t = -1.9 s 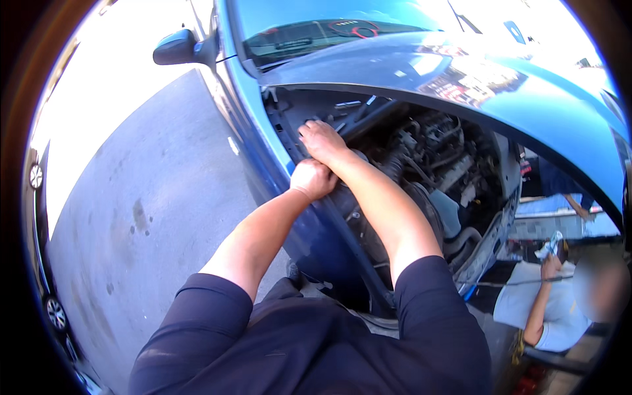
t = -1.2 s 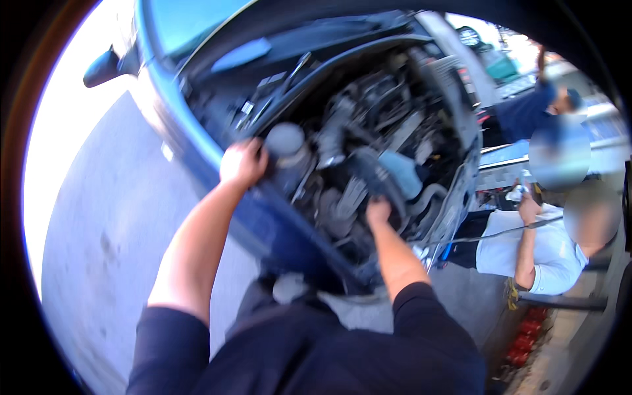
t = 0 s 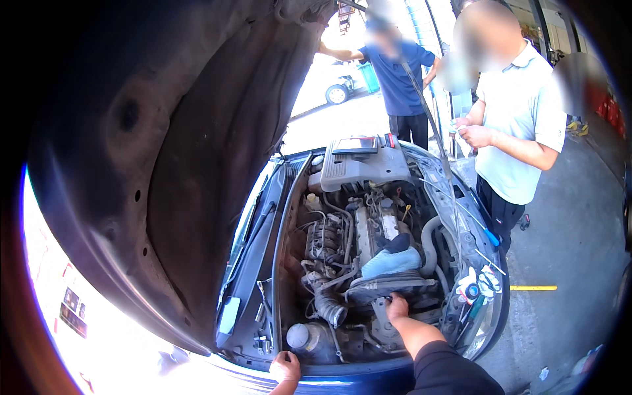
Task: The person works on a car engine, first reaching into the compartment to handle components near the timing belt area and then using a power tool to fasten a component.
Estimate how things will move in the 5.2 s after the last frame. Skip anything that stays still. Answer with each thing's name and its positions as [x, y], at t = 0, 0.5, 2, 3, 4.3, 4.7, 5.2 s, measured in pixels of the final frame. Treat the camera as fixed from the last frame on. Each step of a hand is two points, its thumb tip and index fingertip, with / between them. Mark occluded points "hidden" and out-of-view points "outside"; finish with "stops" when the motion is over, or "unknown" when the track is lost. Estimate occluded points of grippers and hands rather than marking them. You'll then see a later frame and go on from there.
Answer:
right hand: [386, 300]/[390, 295] [384, 302]/[388, 301] [385, 308]/[390, 300] [264, 346]/[265, 346] [372, 305]/[371, 301] [376, 306]/[376, 306] [367, 305]/[377, 307]

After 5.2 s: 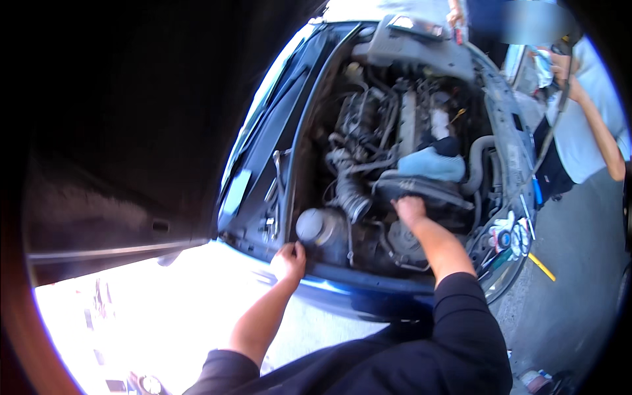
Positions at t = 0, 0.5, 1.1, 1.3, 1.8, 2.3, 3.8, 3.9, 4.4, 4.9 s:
right hand: [393, 203]/[402, 208] [400, 201]/[402, 195] [406, 207]/[399, 199] [405, 208]/[400, 199] [407, 207]/[396, 196] [407, 209]/[397, 197] [409, 208]/[404, 203] [413, 207]/[410, 203] [276, 217]/[267, 211] [263, 201]/[263, 195]

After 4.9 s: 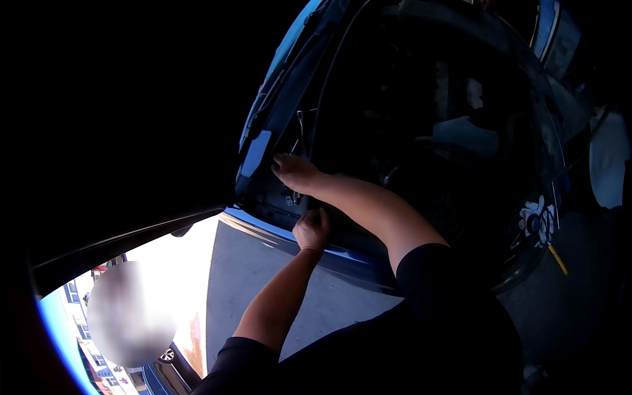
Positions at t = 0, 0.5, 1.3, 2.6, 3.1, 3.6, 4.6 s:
left hand: [322, 210]/[321, 215] [314, 214]/[313, 218] [312, 216]/[310, 221] [313, 218]/[312, 223] [316, 216]/[315, 220] [315, 218]/[315, 221] [389, 223]/[380, 216]
right hand: [277, 173]/[277, 167] [438, 175]/[444, 170] [423, 176]/[423, 176] [421, 173]/[429, 177] [430, 174]/[432, 176] [430, 180]/[433, 181] [537, 274]/[538, 276]

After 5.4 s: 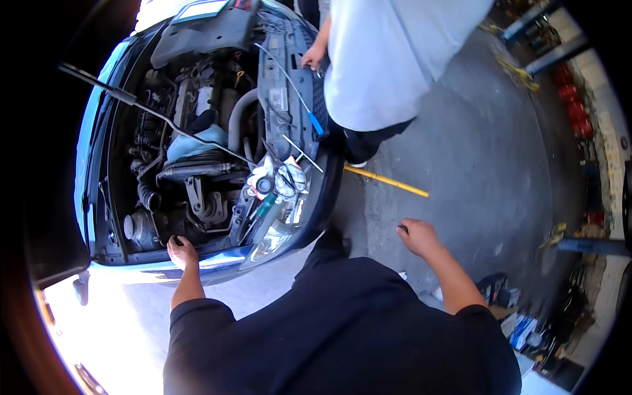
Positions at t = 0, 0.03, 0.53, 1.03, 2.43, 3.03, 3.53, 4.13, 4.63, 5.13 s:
left hand: [179, 235]/[174, 234] [179, 236]/[174, 235] [182, 237]/[177, 235] [182, 236]/[177, 234] [183, 238]/[179, 237] [183, 233]/[179, 232] [197, 182]/[195, 185] [194, 186]/[189, 192] [197, 180]/[194, 184] [194, 184]/[194, 185]
right hand: [401, 230]/[406, 229] [401, 227]/[405, 226] [397, 188]/[401, 186] [394, 173]/[398, 171] [405, 138]/[408, 136] [390, 135]/[393, 133] [457, 185]/[461, 187] [444, 178]/[446, 180] [457, 188]/[459, 192] [459, 197]/[460, 201]

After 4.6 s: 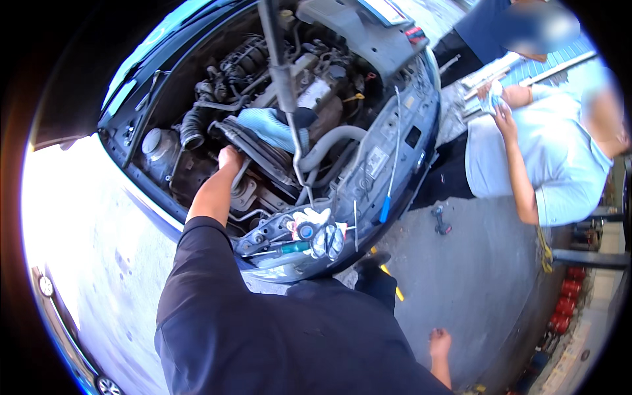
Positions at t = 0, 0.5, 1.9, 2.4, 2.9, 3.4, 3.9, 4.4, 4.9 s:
left hand: [242, 152]/[236, 152] [236, 151]/[234, 151] [232, 150]/[227, 150] [218, 170]/[216, 165] [302, 254]/[301, 246] [294, 328]/[288, 329] [371, 284]/[367, 280] [333, 353]/[328, 353] [383, 351]/[376, 354]
right hand: [435, 330]/[434, 332] [431, 335]/[429, 338] [422, 347]/[420, 348] [426, 326]/[424, 330] [420, 335]/[419, 337] [419, 361]/[417, 363] [465, 332]/[464, 332] [465, 291]/[465, 292] [435, 224]/[440, 219]

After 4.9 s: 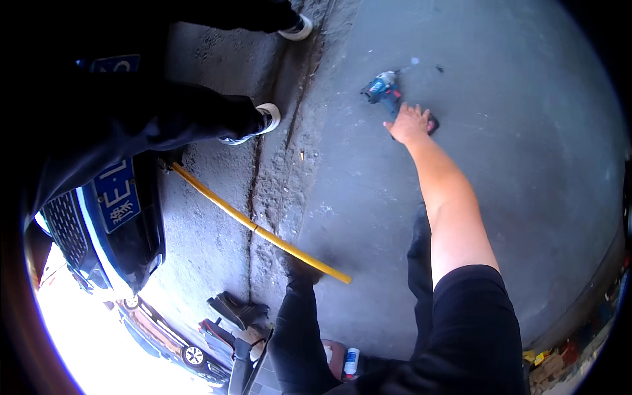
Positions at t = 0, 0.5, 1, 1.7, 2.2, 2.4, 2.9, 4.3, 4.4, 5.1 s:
cordless impact wrench: [392, 100] [465, 225] [281, 344] hidden [70, 334] [67, 324] [90, 332] [52, 302] [51, 302] hidden
left hand: [225, 378]/[227, 375] [247, 390]/[247, 386] [289, 365]/[289, 359] [222, 368]/[223, 366] [157, 339]/[159, 336] [111, 312]/[113, 307] [51, 225]/[50, 220] unknown
right hand: [393, 126]/[409, 109] [465, 238]/[472, 237] [416, 347]/[436, 324] unknown

